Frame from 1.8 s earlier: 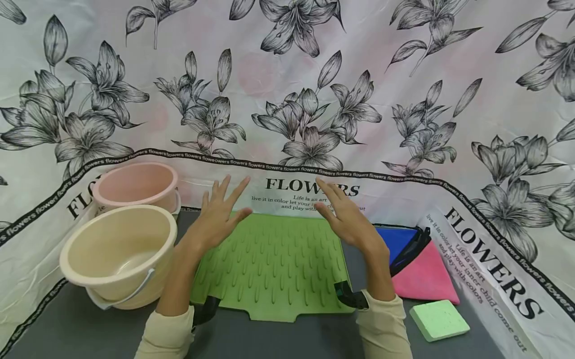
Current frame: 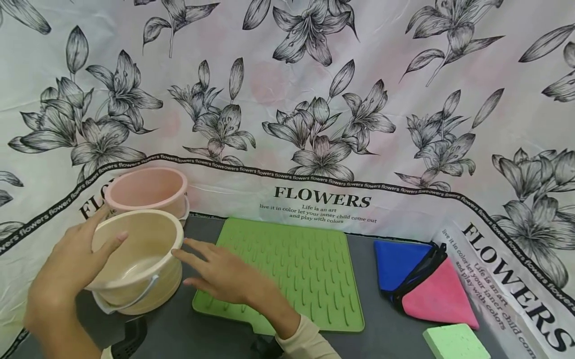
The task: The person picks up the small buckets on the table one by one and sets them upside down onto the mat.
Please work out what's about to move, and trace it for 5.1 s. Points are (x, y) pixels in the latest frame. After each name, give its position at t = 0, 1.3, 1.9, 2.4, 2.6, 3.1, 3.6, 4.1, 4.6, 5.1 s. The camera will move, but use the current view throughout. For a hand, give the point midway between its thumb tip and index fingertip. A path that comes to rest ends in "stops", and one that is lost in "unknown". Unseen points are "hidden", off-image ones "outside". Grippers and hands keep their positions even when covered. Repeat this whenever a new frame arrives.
cream plastic bucket: (137, 261) (146, 265) (148, 266) (176, 252) (186, 246) (215, 236) (262, 232) (271, 234) (267, 221) (261, 213)
right hand: (185, 265) (193, 261) (197, 261) (214, 260) (225, 255) (261, 245) (308, 241) (321, 237) (323, 215) (296, 231)

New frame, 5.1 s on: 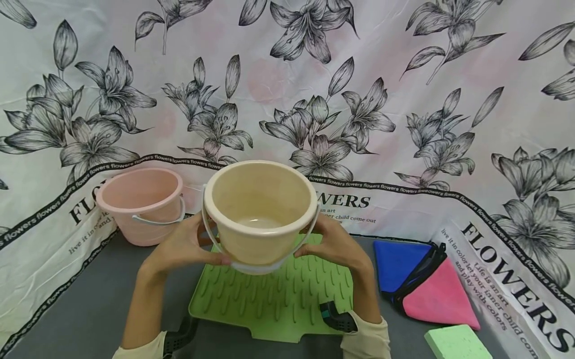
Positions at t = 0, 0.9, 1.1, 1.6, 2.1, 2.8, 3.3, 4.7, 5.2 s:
cream plastic bucket: (260, 215) (264, 205) (265, 205) (264, 200) (262, 202) (261, 209) (257, 215) (256, 222) (242, 232)
left hand: (235, 230) (232, 209) (234, 207) (235, 202) (233, 209) (233, 223) (227, 214) (231, 198) (221, 199)
right hand: (296, 233) (301, 217) (301, 217) (298, 229) (295, 224) (300, 225) (299, 219) (294, 197) (278, 205)

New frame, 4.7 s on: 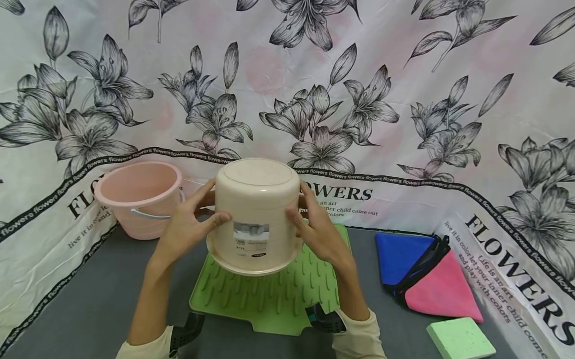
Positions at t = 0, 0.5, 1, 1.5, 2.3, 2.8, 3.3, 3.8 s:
cream plastic bucket: (256, 216) (242, 226) (245, 236) (243, 241) stops
left hand: (230, 193) (220, 193) (234, 217) (235, 218) (236, 217) (230, 213) (148, 191) (133, 201)
right hand: (294, 191) (278, 199) (272, 220) (268, 223) (268, 215) (266, 220) stops

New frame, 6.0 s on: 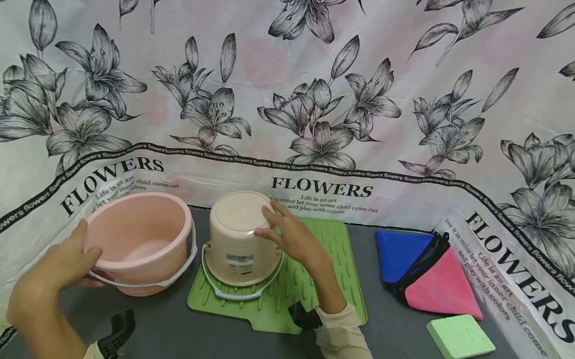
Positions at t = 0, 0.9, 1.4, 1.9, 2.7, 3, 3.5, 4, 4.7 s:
pink plastic bucket: hidden (143, 243) (262, 235) (325, 232) (336, 207) (345, 203) (348, 216) (341, 227) (334, 238)
right hand: (265, 218) (262, 209) (335, 218) (377, 221) (406, 212) (397, 199) (397, 209) (386, 198) (366, 215)

